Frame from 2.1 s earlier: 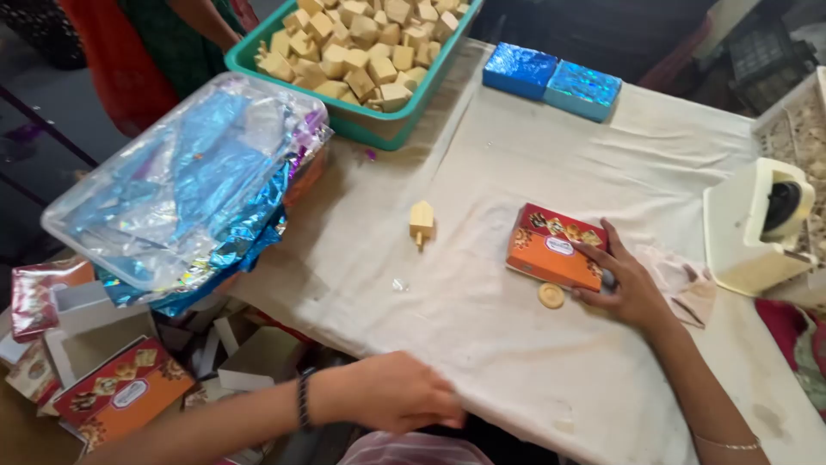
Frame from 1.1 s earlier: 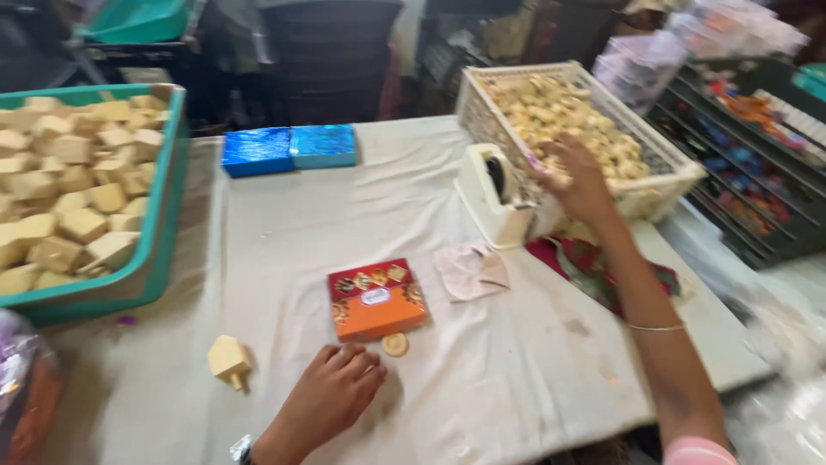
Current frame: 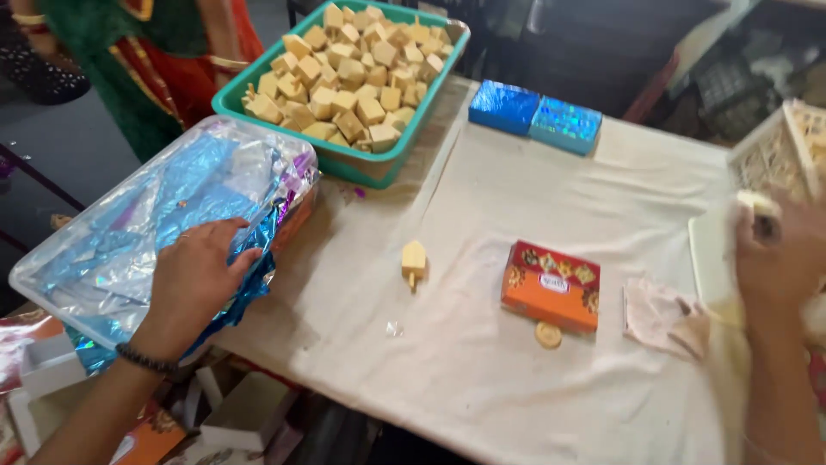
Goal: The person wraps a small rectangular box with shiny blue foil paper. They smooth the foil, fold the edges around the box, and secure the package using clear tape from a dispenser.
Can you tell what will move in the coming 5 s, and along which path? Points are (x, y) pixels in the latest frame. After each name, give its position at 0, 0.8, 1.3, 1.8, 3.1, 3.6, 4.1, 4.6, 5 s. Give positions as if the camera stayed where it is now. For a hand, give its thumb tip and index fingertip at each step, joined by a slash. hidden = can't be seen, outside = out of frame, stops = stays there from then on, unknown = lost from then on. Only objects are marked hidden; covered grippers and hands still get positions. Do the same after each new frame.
blue and silver foil sheet: hidden hidden (195, 222) (213, 229) (239, 176) (309, 183) (579, 189) (598, 255) (555, 271)
clear plastic lid: (161, 226) (136, 224) (112, 166) (106, 190) (105, 190) (160, 193) (136, 211) (162, 215) (162, 215)
pile of blue and silver foil sheets: (226, 278) (226, 278) (178, 278) (173, 289) (165, 298) (193, 292) (190, 273) stops
left hand: (255, 251)/(243, 221) (213, 210)/(202, 176) (145, 140)/(122, 142) (176, 191)/(153, 165) (176, 204)/(184, 192) (214, 235)/(220, 221) (196, 245)/(195, 249) (507, 277)/(498, 225) (519, 269)/(521, 273)
right hand: (711, 202)/(738, 187) (300, 230)/(277, 198) (256, 251)/(234, 235) (270, 268)/(256, 264) (204, 218)/(215, 206) (326, 190)/(317, 197) (588, 237)/(572, 232) (638, 266)/(631, 249) (577, 300)/(575, 288)

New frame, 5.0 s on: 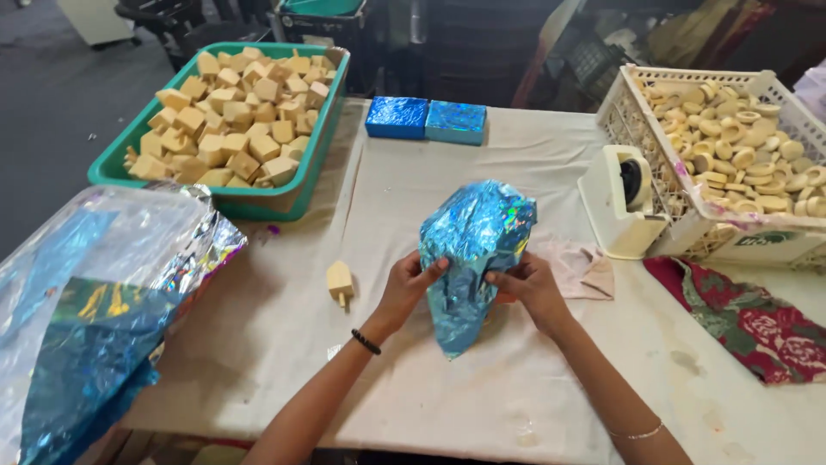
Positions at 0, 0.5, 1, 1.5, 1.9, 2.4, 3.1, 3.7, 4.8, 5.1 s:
blue and silver foil sheet: (472, 252) (403, 223) (367, 205) (320, 186) (322, 192) (383, 200) (397, 237) (415, 251) (479, 267) (490, 292)
small wooden disc: (476, 313) (473, 313) (389, 278) (317, 249) stops
wooden spinning top: (339, 280) (339, 280) (324, 251) (309, 224) stops
pale pink cloth: (577, 271) (577, 271) (577, 271) (577, 271) (577, 271) (668, 297) (695, 310) stops
left hand: (439, 258)/(444, 261) (385, 223)/(389, 224) (327, 210)/(351, 194) (316, 235)/(351, 216) (339, 234)/(356, 217) (385, 233)/(395, 220) (395, 239)/(401, 230) (419, 262)/(425, 247) (438, 267)/(432, 261) (458, 314)/(475, 290)
right hand: (496, 273)/(493, 263) (474, 330)/(478, 317) (403, 323)/(398, 309) (363, 250)/(352, 241) (551, 252)/(538, 226) (682, 313)/(674, 301) (491, 380)/(476, 366) (554, 398)/(555, 400) (523, 256)/(586, 214) (517, 260)/(507, 250)

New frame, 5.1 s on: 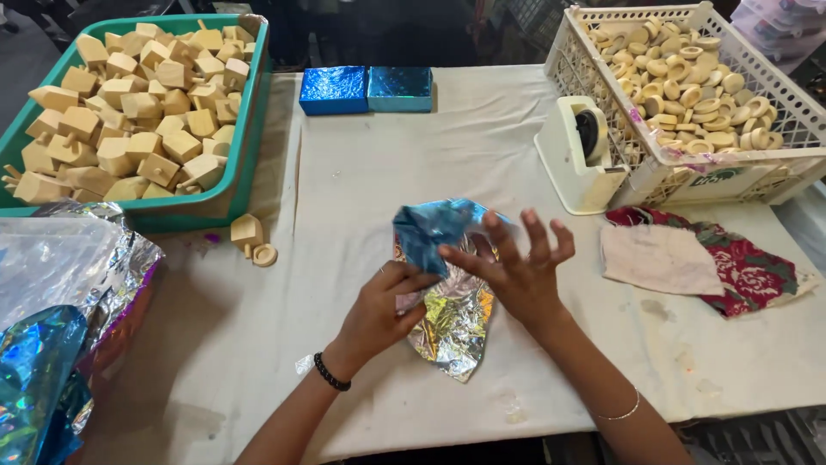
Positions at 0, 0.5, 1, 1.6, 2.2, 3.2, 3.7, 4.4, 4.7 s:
blue and silver foil sheet: (449, 278) (448, 278) (437, 285) (422, 289) (400, 277) (427, 289) (433, 294) stops
left hand: (421, 305)/(434, 278) (430, 292)/(421, 268) (399, 258)/(397, 252) (381, 246)/(375, 240) (325, 225)/(323, 223) (373, 256)/(369, 249) (401, 301)/(417, 286) (409, 303)/(425, 302) (416, 306)/(429, 303)
right hand: (474, 239)/(460, 232) (465, 268)/(453, 269) (465, 269)/(451, 272) (459, 277)/(450, 280) (478, 268)/(466, 271) (479, 244)/(494, 197) (449, 271)/(442, 235) (447, 277)/(444, 273) (450, 278)/(455, 275)

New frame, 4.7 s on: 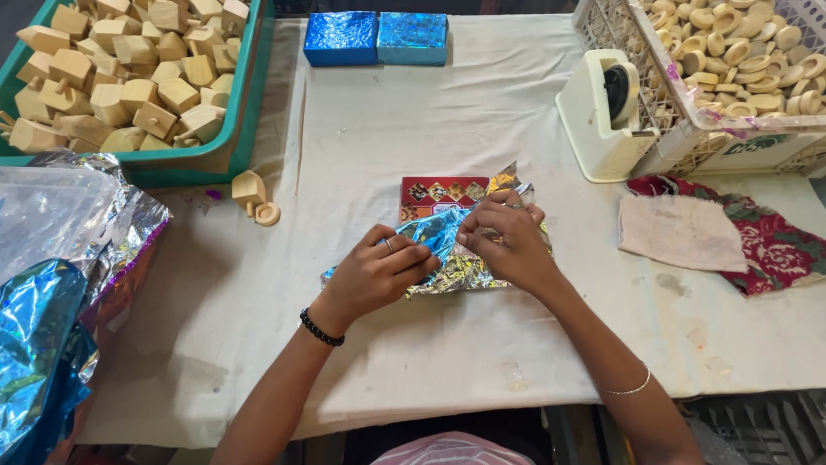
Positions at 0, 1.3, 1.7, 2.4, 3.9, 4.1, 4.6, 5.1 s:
blue and silver foil sheet: (445, 252) (461, 249) (466, 250) (464, 244) (441, 231) (434, 224) (453, 239) (454, 223)
left hand: (424, 267)/(437, 264) (438, 295)/(446, 284) (436, 294)/(457, 286) (431, 296)/(455, 284) (379, 207)/(333, 169) (365, 205)/(328, 182) (342, 199)/(335, 184) (335, 190)/(345, 191)
right hand: (461, 239)/(466, 237) (601, 155)/(597, 158) (775, 150)/(769, 152) (790, 151)/(787, 157) (662, 180)/(648, 152) (542, 205)/(554, 162) (552, 204)/(562, 160) (554, 202)/(549, 181)

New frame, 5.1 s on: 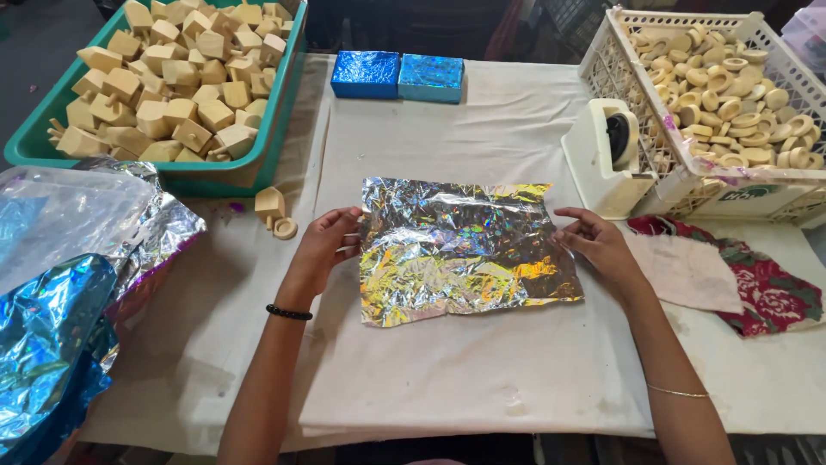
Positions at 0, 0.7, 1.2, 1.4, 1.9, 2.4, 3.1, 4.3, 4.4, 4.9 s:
blue and silver foil sheet: (465, 251) (469, 265) (455, 260) (461, 256) (506, 244) (492, 237) (490, 232) (483, 238) (484, 238) (442, 222)
left hand: (355, 214)/(363, 215) (420, 266)/(424, 249) (396, 249)/(404, 230) (396, 245)/(404, 230) (384, 242)/(382, 234) (455, 163)/(454, 158) (690, 146)/(687, 136) (444, 335)/(453, 252) (430, 330)/(428, 260) (381, 235)/(382, 242)
right hand: (559, 235)/(554, 216) (451, 255)/(412, 206) (441, 259)/(431, 256) (437, 263)/(430, 258) (442, 278)/(440, 270) (449, 319)/(454, 314) (458, 328)/(445, 313) (449, 305)/(439, 297) (440, 300)/(428, 289) (511, 192)/(517, 175)

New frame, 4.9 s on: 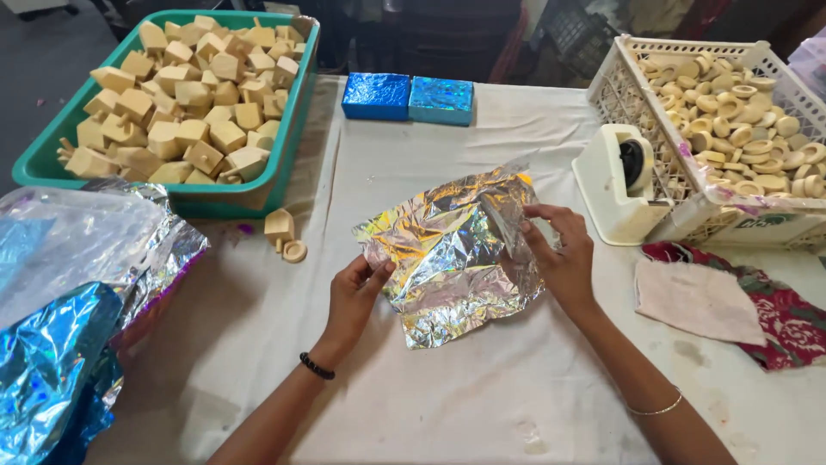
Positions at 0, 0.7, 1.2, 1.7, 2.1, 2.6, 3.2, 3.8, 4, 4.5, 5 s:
blue and silver foil sheet: (454, 252) (462, 271) (470, 274) (464, 270) (484, 257) (484, 258) (482, 261) (482, 266) stops
left hand: (392, 264)/(392, 270) (378, 252)/(388, 258) (384, 258)/(387, 272) (377, 256)/(383, 267) (382, 265)/(393, 263) (380, 264)/(390, 265) (381, 264)/(390, 266) (381, 263)/(389, 266) (381, 265)/(389, 267) (374, 260)/(377, 254) (352, 245)/(357, 242)
right hand: (525, 224)/(531, 206) (547, 230)/(562, 201) (452, 371)/(438, 336) (438, 340)/(426, 331) (453, 315)/(447, 300) (450, 317)/(444, 304) (449, 322)/(442, 311) (446, 324)/(442, 313) stops

